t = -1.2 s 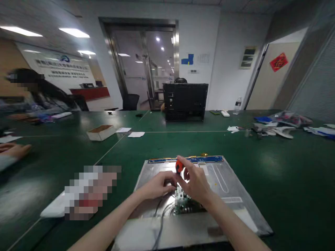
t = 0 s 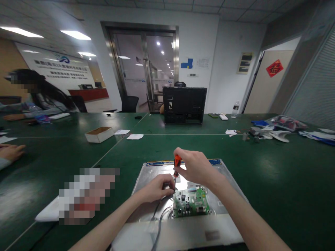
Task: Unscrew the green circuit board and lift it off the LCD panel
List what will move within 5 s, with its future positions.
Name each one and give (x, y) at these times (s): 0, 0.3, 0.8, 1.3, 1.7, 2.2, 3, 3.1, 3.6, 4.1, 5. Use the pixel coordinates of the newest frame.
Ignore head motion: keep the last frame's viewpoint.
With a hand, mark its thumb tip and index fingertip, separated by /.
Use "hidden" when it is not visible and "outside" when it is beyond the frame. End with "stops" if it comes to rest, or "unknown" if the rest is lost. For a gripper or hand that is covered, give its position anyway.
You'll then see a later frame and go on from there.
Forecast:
right hand: (177, 168)/(175, 160) (163, 167)/(176, 166) (170, 172)/(177, 169) (172, 173)/(176, 168) (176, 172)/(173, 168) (177, 173)/(172, 169) (169, 172)/(176, 167) (174, 175)/(173, 168) (174, 175)/(175, 168) (174, 173)/(174, 168) (172, 172)/(177, 168)

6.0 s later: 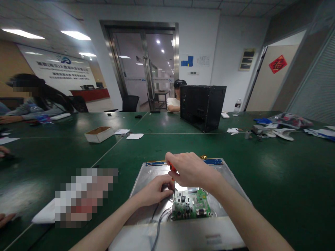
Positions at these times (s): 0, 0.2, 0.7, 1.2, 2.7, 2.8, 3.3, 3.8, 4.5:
right hand: (172, 172)/(169, 166) (167, 173)/(172, 167) (168, 172)/(170, 167) (170, 174)/(168, 168) (167, 170)/(176, 168) (168, 166)/(176, 167) (171, 174)/(167, 168) (165, 173)/(174, 171) (172, 170)/(173, 166)

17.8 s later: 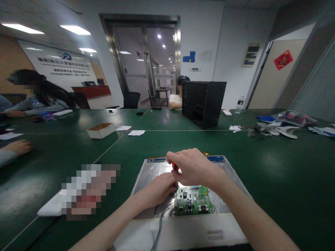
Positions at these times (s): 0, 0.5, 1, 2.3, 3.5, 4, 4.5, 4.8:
right hand: (176, 170)/(170, 165) (175, 171)/(171, 166) (175, 170)/(171, 165) (174, 168)/(171, 163) (174, 169)/(171, 164) (172, 169)/(171, 163) (174, 166)/(174, 162) (176, 164)/(176, 159)

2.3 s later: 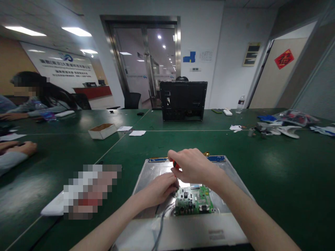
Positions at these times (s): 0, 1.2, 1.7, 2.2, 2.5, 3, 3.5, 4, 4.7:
orange and black screwdriver: (176, 168) (176, 168) (176, 169) (179, 165) (180, 164) (187, 156) (188, 156) (187, 158) (188, 165)
left hand: (174, 189)/(176, 189) (173, 188)/(176, 191) (174, 188)/(176, 191) (174, 188)/(175, 190) (173, 189)/(175, 190) (172, 180)/(178, 177) (171, 179)/(179, 172) (170, 179)/(172, 182) (175, 207)/(176, 208)
right hand: (175, 168)/(172, 163) (175, 169)/(172, 164) (173, 169)/(172, 163) (175, 166)/(175, 161) (177, 164)/(177, 159) (184, 157)/(184, 152) (183, 158)/(185, 152) (183, 160)/(183, 154) (183, 168)/(184, 162)

